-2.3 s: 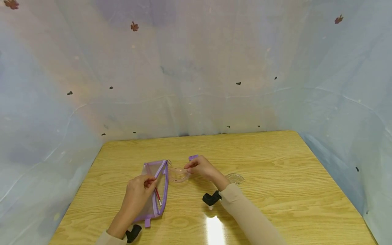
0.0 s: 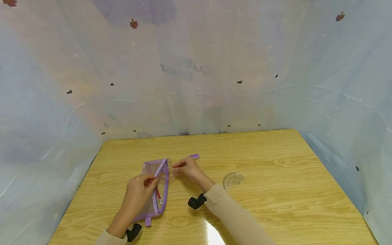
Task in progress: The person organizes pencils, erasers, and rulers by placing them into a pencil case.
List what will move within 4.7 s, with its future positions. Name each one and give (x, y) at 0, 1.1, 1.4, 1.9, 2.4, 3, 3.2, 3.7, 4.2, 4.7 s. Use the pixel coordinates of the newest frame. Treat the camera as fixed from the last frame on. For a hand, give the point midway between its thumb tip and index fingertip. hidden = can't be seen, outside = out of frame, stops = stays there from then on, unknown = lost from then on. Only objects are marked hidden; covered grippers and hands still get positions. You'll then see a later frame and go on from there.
pink transparent protractor: (167, 174) (163, 173) (163, 173) (162, 173) (161, 173) (159, 175) stops
right hand: (171, 169) (168, 169) (167, 169) (166, 171) (165, 172) (163, 176) (163, 177) (163, 177) (164, 175) (168, 173)

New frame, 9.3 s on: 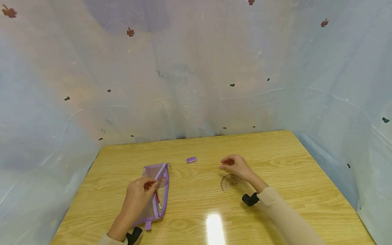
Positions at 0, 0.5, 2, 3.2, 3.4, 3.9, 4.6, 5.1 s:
right hand: (219, 165) (226, 167) (230, 180) (230, 180) (230, 180) (231, 179) (232, 176) (232, 174)

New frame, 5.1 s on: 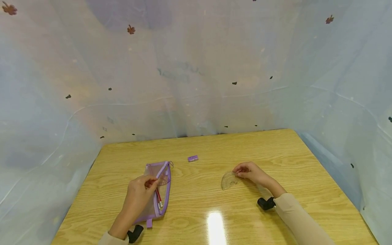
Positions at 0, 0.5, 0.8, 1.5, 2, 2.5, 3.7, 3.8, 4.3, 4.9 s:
clear gray protractor: (230, 179) (229, 180) (227, 180) (224, 177) (221, 176) (214, 176) (204, 173) (204, 173) (198, 173) (193, 173)
right hand: (233, 174) (233, 175) (232, 175) (229, 172) (226, 172) (220, 172) (211, 169) (210, 169) (205, 169) (200, 170)

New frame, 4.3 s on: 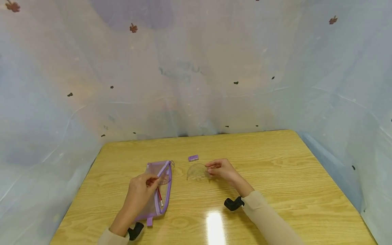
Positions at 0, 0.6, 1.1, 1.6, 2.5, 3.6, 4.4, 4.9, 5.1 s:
clear gray protractor: (198, 172) (194, 173) (188, 174) (183, 174) (178, 175) (170, 175) (166, 175) (164, 175) (163, 175)
right hand: (205, 169) (201, 170) (194, 171) (190, 172) (183, 172) (176, 174) (171, 174) (169, 174) (168, 174)

